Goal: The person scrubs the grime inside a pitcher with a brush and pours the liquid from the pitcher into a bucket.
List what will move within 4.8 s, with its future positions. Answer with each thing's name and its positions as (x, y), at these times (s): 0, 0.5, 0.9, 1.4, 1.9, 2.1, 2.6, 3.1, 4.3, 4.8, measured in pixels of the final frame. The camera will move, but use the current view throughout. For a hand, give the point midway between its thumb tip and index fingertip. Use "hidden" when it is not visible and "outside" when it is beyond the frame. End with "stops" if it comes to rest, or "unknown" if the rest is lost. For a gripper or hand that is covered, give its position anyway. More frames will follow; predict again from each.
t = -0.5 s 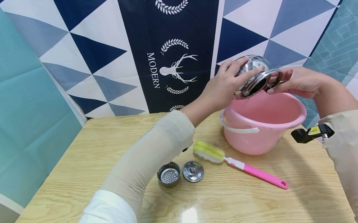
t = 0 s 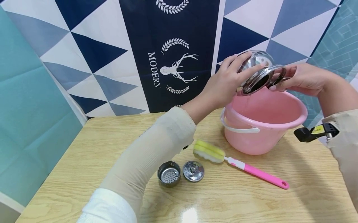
stainless steel teapot: (256, 71) (259, 69) (261, 66) (263, 63) (264, 63) (264, 63) (264, 63) (264, 64) (265, 68) (265, 70)
left hand: (257, 75) (258, 73) (260, 71) (261, 69) (264, 70) (265, 70) (265, 72) (264, 73) (262, 74) (263, 76)
right hand: (275, 87) (278, 85) (279, 84) (280, 82) (278, 78) (278, 77) (278, 78) stops

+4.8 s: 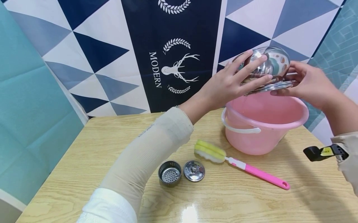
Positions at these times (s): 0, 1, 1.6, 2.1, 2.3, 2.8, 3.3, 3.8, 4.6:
stainless steel teapot: (267, 70) (265, 74) (258, 73) (253, 76) (251, 75) (247, 78) (233, 84) (212, 93) (187, 114)
left hand: (264, 76) (262, 85) (256, 80) (249, 80) (247, 77) (240, 79) (223, 84) (202, 91) (179, 111)
right hand: (279, 80) (280, 82) (278, 88) (286, 81) (290, 76) (287, 69) (270, 78) (246, 87) (213, 107)

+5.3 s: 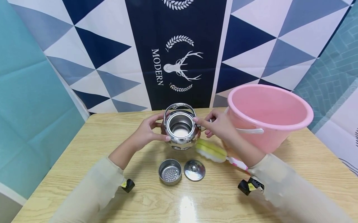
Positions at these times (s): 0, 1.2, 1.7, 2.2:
right hand: (206, 121) (204, 132) (205, 132) (208, 129)

